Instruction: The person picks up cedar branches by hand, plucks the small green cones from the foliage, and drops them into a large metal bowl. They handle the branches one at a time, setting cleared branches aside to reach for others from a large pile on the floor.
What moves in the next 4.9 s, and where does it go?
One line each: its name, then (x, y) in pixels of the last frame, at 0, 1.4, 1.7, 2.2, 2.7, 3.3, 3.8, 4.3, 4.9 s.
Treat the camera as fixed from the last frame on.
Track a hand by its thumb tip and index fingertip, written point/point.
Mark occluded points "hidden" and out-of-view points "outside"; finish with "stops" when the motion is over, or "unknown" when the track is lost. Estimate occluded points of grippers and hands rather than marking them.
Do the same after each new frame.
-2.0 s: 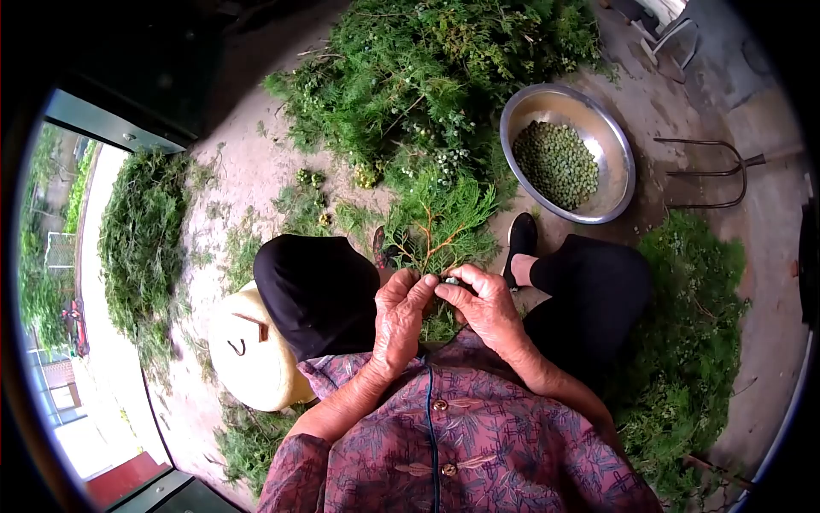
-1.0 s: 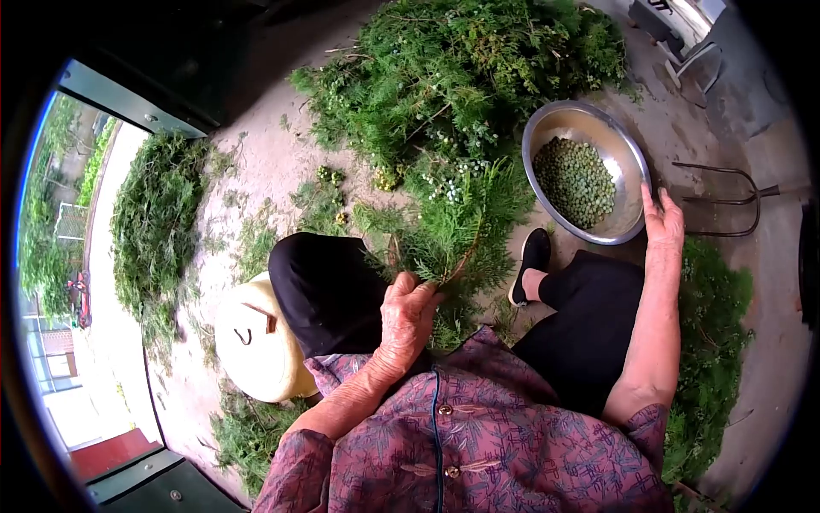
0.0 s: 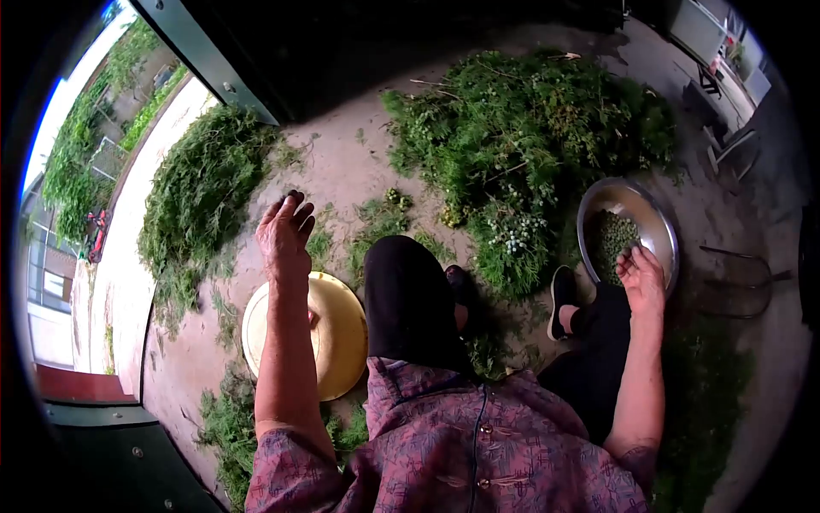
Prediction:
forked cedar branch with green cones: hidden (524, 162) (524, 162) (514, 181) (488, 148) (498, 123) (514, 115) (526, 114) (551, 119)
left hand: (287, 197)/(291, 193) (460, 114)/(465, 115) (461, 114)/(468, 116) (457, 115)/(462, 116) (445, 112)/(450, 114) (462, 110)/(467, 112) (516, 108)/(519, 119) (538, 114)/(533, 117) (561, 125)/(560, 133)
right hand: (636, 248)/(632, 244) (527, 190)/(527, 189) (525, 181)/(529, 186) (549, 212)/(552, 209) (517, 147)/(516, 134) (530, 119)/(530, 121) (533, 122)/(526, 121) (575, 127)/(582, 116) (566, 147)/(569, 147)

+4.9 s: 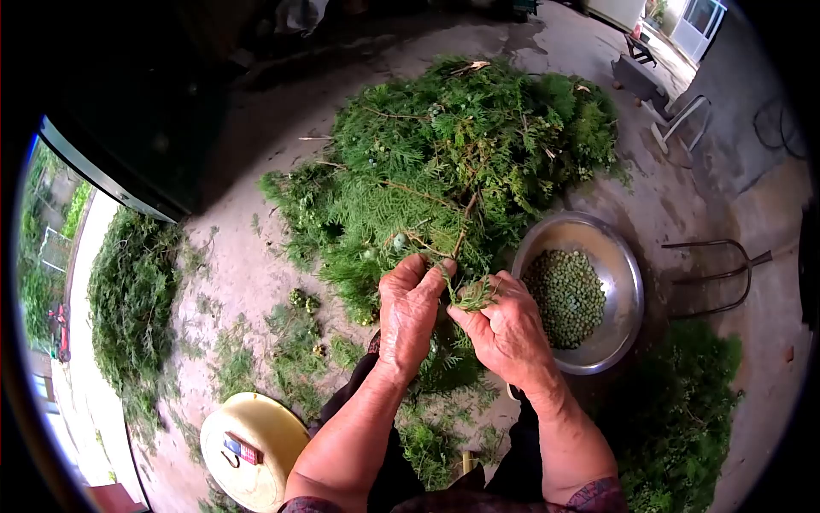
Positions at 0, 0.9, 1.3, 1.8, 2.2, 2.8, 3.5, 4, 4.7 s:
forked cedar branch with green cones: (433, 244) (452, 258) (458, 263) (447, 255) (449, 274) (467, 280) (465, 284) (479, 302) (475, 303)
left hand: (449, 259)/(451, 269) (465, 274)/(460, 288) (472, 271)/(470, 273) (463, 279)/(450, 292) (464, 314)/(457, 306) (475, 299)/(477, 302) (481, 293)/(467, 313) (486, 320)/(476, 320) (477, 315)/(466, 317)
right hand: (458, 308)/(464, 304) (590, 270)/(598, 245) (481, 292)/(488, 284) (581, 264)/(585, 242) (478, 305)/(473, 285) (498, 279)/(504, 254) (529, 254)/(517, 251) (508, 265)/(500, 258) (515, 270)/(504, 266)

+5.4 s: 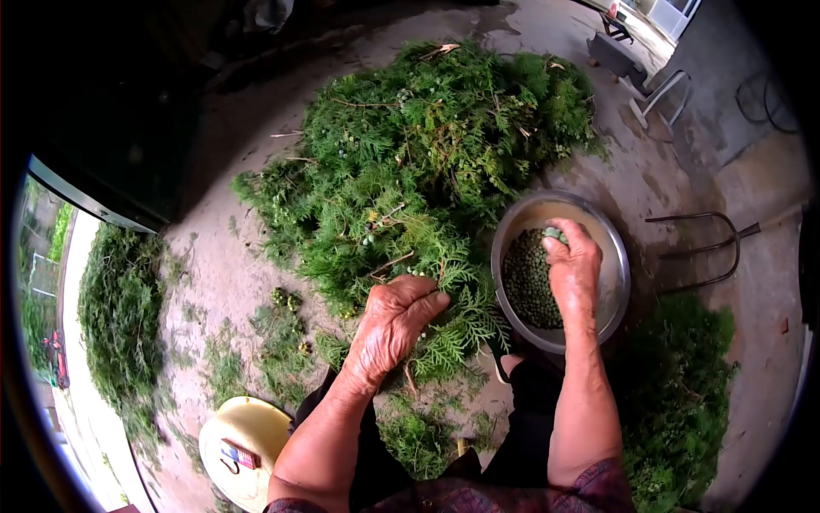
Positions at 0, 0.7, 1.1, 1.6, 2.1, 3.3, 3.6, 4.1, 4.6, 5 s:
forked cedar branch with green cones: (442, 295) (440, 274) (457, 233) (414, 241) (430, 263) (448, 277) (439, 288) (457, 296) (457, 298) (460, 306)
left hand: (446, 300)/(437, 298) (460, 278)/(439, 279) (437, 265)/(435, 274) (388, 249)/(397, 248) (423, 283)/(428, 294) (445, 289)/(439, 311) (428, 274)/(425, 310) (444, 280)/(443, 297) (435, 287)/(435, 299) (461, 309)/(445, 302)
right hand: (544, 245)/(547, 224) (443, 317)/(453, 318) (482, 276)/(478, 252) (489, 285)/(473, 264) (492, 254)/(492, 237) (510, 243)/(497, 242) (580, 231)/(588, 214) (488, 257)/(496, 243) (511, 250)/(501, 242) (481, 273)/(481, 278)

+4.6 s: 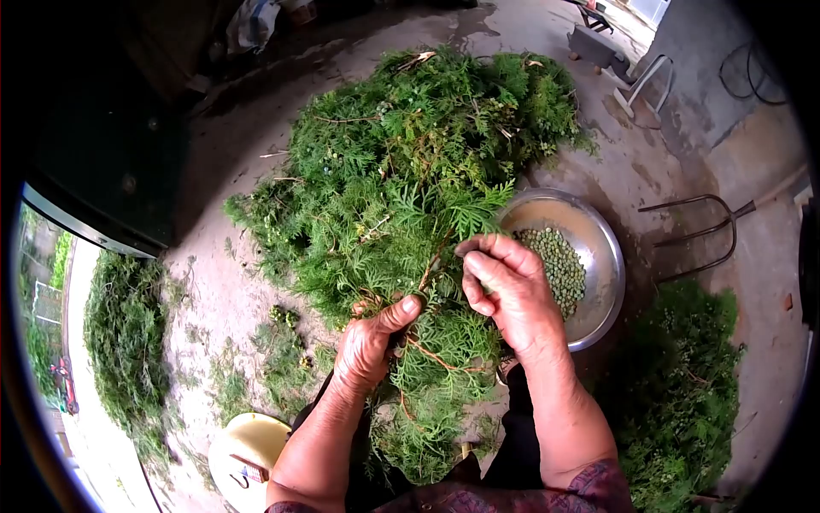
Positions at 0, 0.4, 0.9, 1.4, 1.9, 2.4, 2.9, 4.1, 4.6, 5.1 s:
forked cedar branch with green cones: (429, 305) (433, 313) (430, 307) (407, 299) (431, 307) (426, 287) (385, 255) hidden hidden hidden
left hand: (407, 296)/(414, 308) (431, 316)/(422, 310) (423, 297)/(423, 317) (387, 289)/(405, 292) (421, 300)/(424, 302) (403, 311)/(416, 294) (395, 299)/(382, 255) (375, 362)/(381, 353) (386, 362)/(388, 357) (399, 398)/(399, 397)
right hand: (475, 255)/(466, 247) (448, 279)/(452, 284) (466, 251)/(465, 253) (461, 265)/(452, 257) (482, 255)/(474, 258) (608, 253)/(620, 243) (572, 235)/(582, 216) (442, 319)/(447, 317) (72, 366)/(50, 318) (417, 293)/(417, 287)

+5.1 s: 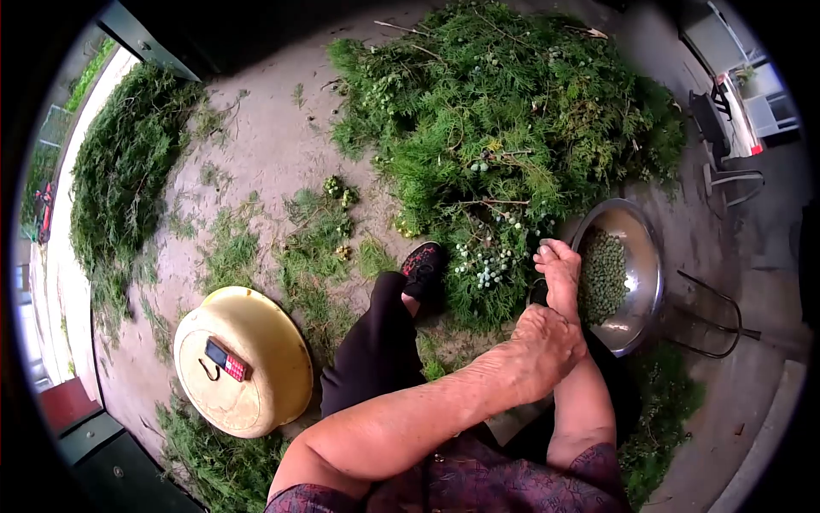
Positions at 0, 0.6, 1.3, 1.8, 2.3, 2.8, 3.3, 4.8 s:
long-stemmed cedar branch with cone clusters: (448, 199) (442, 200) (445, 204) (539, 171) (559, 183) (596, 219) (637, 258) (653, 266)
left hand: (549, 354)/(548, 352) (563, 331)/(562, 322) (566, 338)/(566, 333) (556, 284)/(556, 277) (548, 149)/(530, 146) (611, 213)/(586, 180) (636, 275)/(622, 250) (664, 304)/(639, 295)
right hand: (543, 243)/(541, 237) (496, 220)/(494, 215) (507, 238)/(507, 239) (633, 247)/(621, 254) (609, 307)/(603, 292) (632, 284)/(625, 268) (656, 267)/(654, 241) (678, 257)/(677, 252)

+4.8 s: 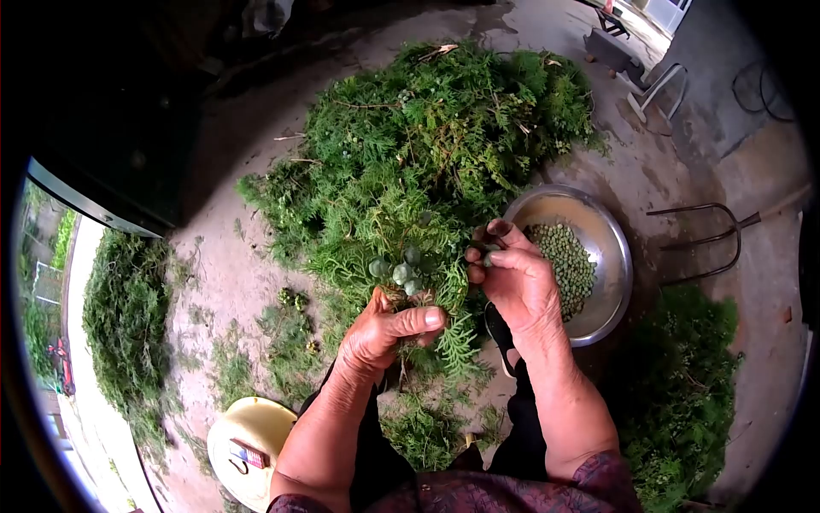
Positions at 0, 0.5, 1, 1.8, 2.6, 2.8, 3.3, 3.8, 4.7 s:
long-stemmed cedar branch with cone clusters: (413, 280) (415, 284) (384, 283) (396, 286) (381, 287) (386, 287) (380, 289) (406, 290) (413, 291)
left hand: (446, 307)/(432, 306) (445, 305)/(439, 278) (390, 267)/(398, 285) (402, 275)/(408, 303) (370, 258)/(387, 286) (375, 259)/(393, 287) (361, 264)/(381, 284) (409, 270)/(424, 298) (408, 265)/(423, 290)
right hand: (500, 239)/(496, 233) (448, 302)/(456, 287) (472, 274)/(479, 265) (482, 263)/(471, 255) (483, 258)/(483, 259) (444, 277)/(463, 257) (490, 250)/(483, 244) (493, 244)/(489, 244) (469, 290)/(454, 273)

